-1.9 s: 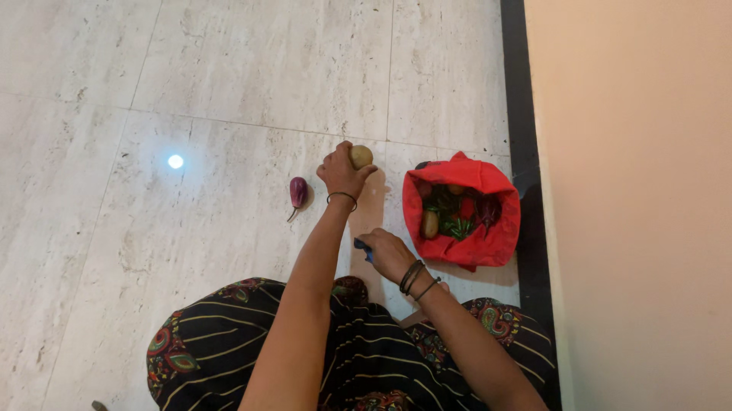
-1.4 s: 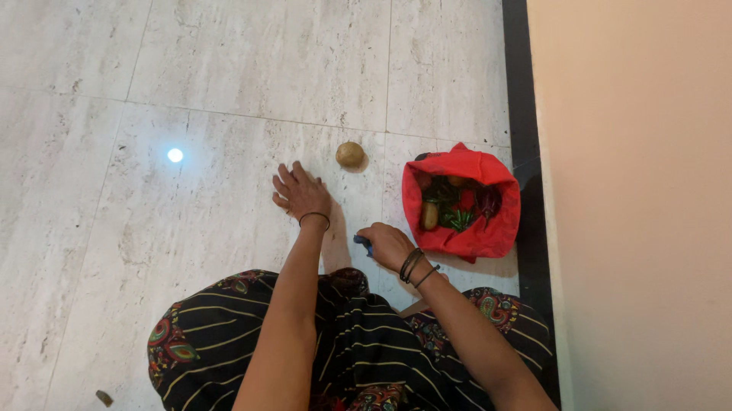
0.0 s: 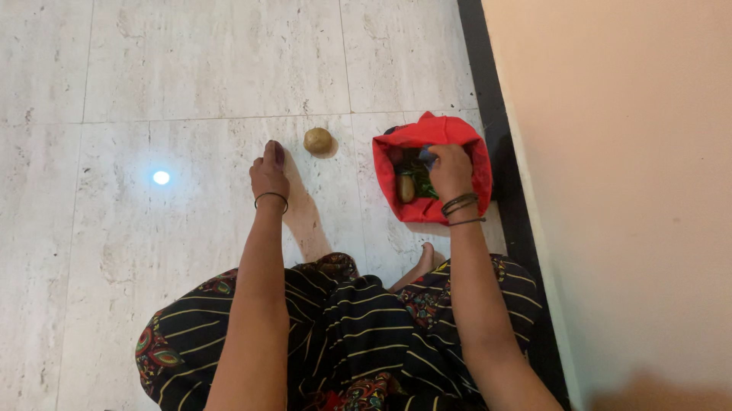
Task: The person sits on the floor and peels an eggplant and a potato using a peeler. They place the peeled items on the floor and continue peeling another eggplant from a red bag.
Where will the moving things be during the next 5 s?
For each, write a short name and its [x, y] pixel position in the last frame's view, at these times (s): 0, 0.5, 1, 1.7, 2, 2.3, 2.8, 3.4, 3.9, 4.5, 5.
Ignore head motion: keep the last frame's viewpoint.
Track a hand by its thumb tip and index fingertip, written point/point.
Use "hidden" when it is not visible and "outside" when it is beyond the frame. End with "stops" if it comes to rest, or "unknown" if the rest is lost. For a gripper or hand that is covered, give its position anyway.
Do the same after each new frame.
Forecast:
blue peeler: [428, 158] [427, 165] [426, 171] [476, 155] [439, 152] hidden hidden hidden [450, 133] [336, 281] [333, 241]
plump striped purple eggplant: [465, 162] [465, 162] hidden hidden hidden hidden hidden hidden hidden [301, 238] [322, 238]
red cloth bag: [432, 170] [432, 170] [433, 172] [433, 163] [435, 158] [430, 157] [432, 158] [429, 159] [426, 159] [438, 191] [438, 191]
left hand: [277, 164]/[277, 144] [275, 184]/[278, 148] [345, 234]/[324, 190] [344, 341]/[342, 330] [339, 339]/[343, 315] [344, 338]/[347, 317] [361, 307]/[361, 288] [350, 300]/[348, 296] [359, 289]/[360, 278] [295, 235]/[308, 234] [310, 238]/[327, 235]
right hand: [438, 158]/[431, 150] [404, 189]/[403, 173] [431, 171]/[430, 162] [493, 149]/[489, 145] [444, 149]/[439, 144] [442, 138]/[445, 132] [440, 134]/[447, 126] [449, 152]/[448, 146] [448, 129]/[456, 134] [348, 290]/[321, 275] [325, 255]/[330, 219]

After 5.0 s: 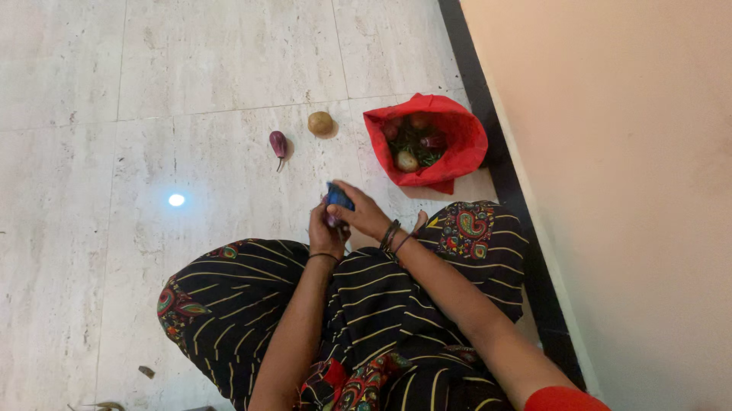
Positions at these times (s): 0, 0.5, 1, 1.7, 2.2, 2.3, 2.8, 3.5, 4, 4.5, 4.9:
blue peeler: [339, 199] [337, 196] [329, 204] [339, 202] [342, 201] [345, 200] [345, 200] [324, 216] [335, 210] [341, 206] [342, 204]
plump striped purple eggplant: [331, 212] [340, 216] [334, 217] [342, 217] [342, 217] [346, 217] [345, 215] [332, 223] [336, 219] [341, 219] [342, 218]
left hand: [319, 205]/[333, 203] [328, 203]/[341, 210] [318, 204]/[334, 210] [328, 204]/[341, 215] [328, 202]/[339, 209] [331, 204]/[344, 212] [331, 203]/[343, 216] [309, 208]/[330, 210] [319, 204]/[337, 210] stops
right hand: [332, 210]/[335, 181] [341, 201]/[335, 195] [338, 209]/[330, 199] [348, 202]/[335, 197] [353, 206]/[341, 196] [356, 203]/[343, 195] [353, 203]/[341, 195] [343, 215]/[327, 210] [350, 209]/[336, 203] [353, 207]/[341, 200] [353, 207]/[342, 200]

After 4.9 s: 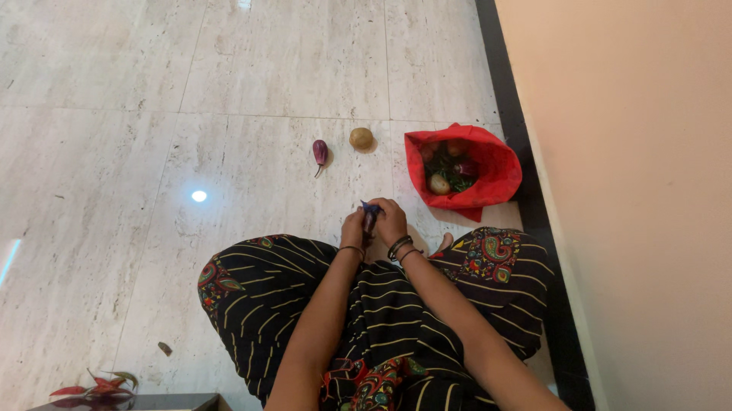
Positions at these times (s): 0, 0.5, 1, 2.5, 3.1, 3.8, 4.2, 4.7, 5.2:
blue peeler: [371, 208] [358, 215] [352, 219] [383, 203] [381, 205] [370, 209] [371, 209] [358, 219] [351, 217]
plump striped purple eggplant: [368, 221] [358, 224] [348, 216] [376, 218] [376, 220] [367, 222] [370, 223] [358, 227] hidden
left hand: [359, 206]/[369, 214] [346, 205]/[357, 211] [338, 206]/[351, 207] [367, 207]/[374, 208] [367, 208]/[374, 212] [360, 204]/[367, 214] [363, 206]/[371, 217] [346, 207]/[355, 216] [337, 207]/[346, 211]
right hand: [381, 212]/[372, 204] [371, 217]/[359, 209] [365, 221]/[353, 216] [388, 208]/[380, 198] [384, 209]/[378, 202] [381, 214]/[370, 203] [375, 217]/[371, 204] [370, 220]/[358, 208] [366, 221]/[353, 211]

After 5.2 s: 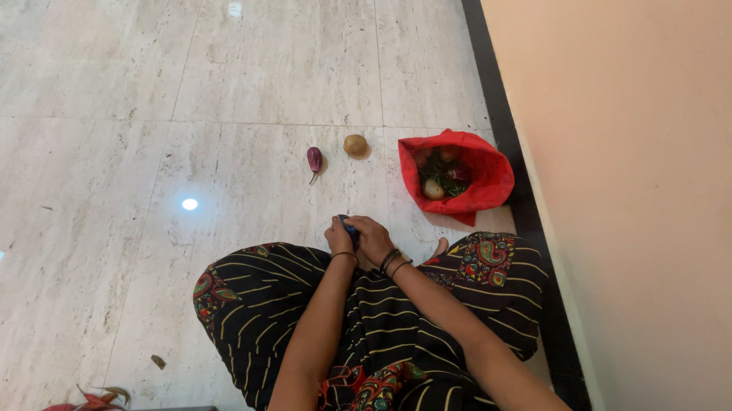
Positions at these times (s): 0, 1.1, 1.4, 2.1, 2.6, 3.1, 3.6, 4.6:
blue peeler: [348, 225] [356, 216] [357, 213] [376, 210] [365, 217] [359, 219] [361, 214] [373, 215]
left hand: [333, 215]/[342, 219] [351, 216]/[362, 223] [351, 214]/[365, 225] [366, 213]/[376, 229] [351, 210]/[359, 218] [349, 213]/[360, 219] [357, 214]/[361, 218] [362, 215]/[367, 222]
right hand: [362, 229]/[349, 219] [365, 225]/[360, 213] [370, 224]/[363, 213] [382, 217]/[378, 206] [373, 229]/[369, 215] [375, 226]/[364, 212] [375, 226]/[367, 212] [377, 223]/[375, 212]

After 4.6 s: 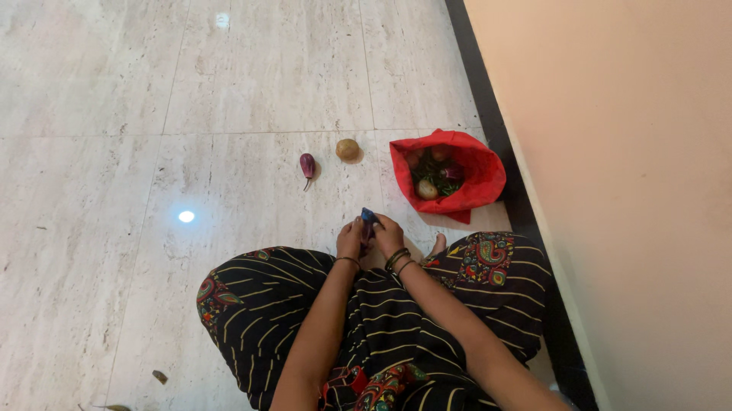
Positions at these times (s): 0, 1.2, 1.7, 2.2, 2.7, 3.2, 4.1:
blue peeler: [368, 216] [369, 214] [369, 216] [366, 216] [369, 218] [367, 213] [345, 221]
left hand: [357, 216]/[362, 223] [360, 216]/[368, 224] [360, 220]/[363, 225] [358, 217]/[363, 223] [360, 222]/[360, 211] [361, 230]/[360, 213] [334, 213]/[349, 217]
right hand: [373, 224]/[370, 212] [378, 222]/[373, 209] [376, 222]/[371, 212] [376, 222]/[368, 209] [378, 221]/[369, 207] [379, 218]/[368, 205] [358, 234]/[350, 217]

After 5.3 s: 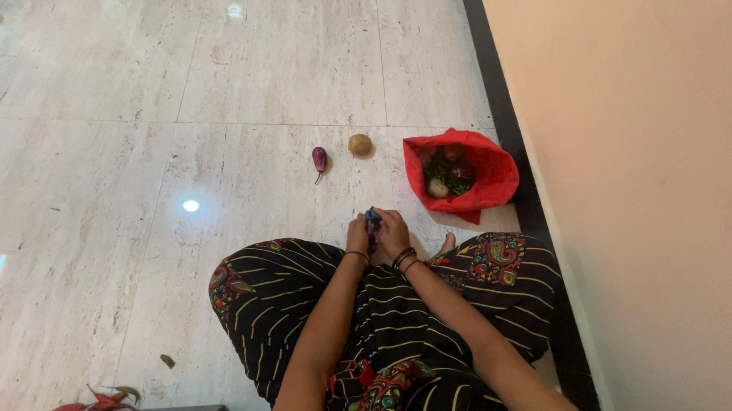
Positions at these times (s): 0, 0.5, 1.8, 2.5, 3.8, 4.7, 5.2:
blue peeler: [373, 216] [366, 218] [392, 192] [375, 156] [368, 161] [356, 167] [348, 178]
plump striped purple eggplant: [372, 228] [366, 232] [383, 203] [371, 173] [366, 181] [352, 167] [345, 170]
left hand: [359, 211]/[372, 221] [355, 212]/[369, 218] [377, 214]/[384, 192] [362, 167]/[370, 156] [356, 171]/[361, 164] [341, 163]/[350, 158] [333, 168]/[345, 166]
right hand: [383, 222]/[376, 208] [379, 226]/[369, 211] [400, 201]/[390, 183] [391, 166]/[375, 144] [384, 169]/[369, 149] [375, 175]/[358, 156] [369, 184]/[350, 168]

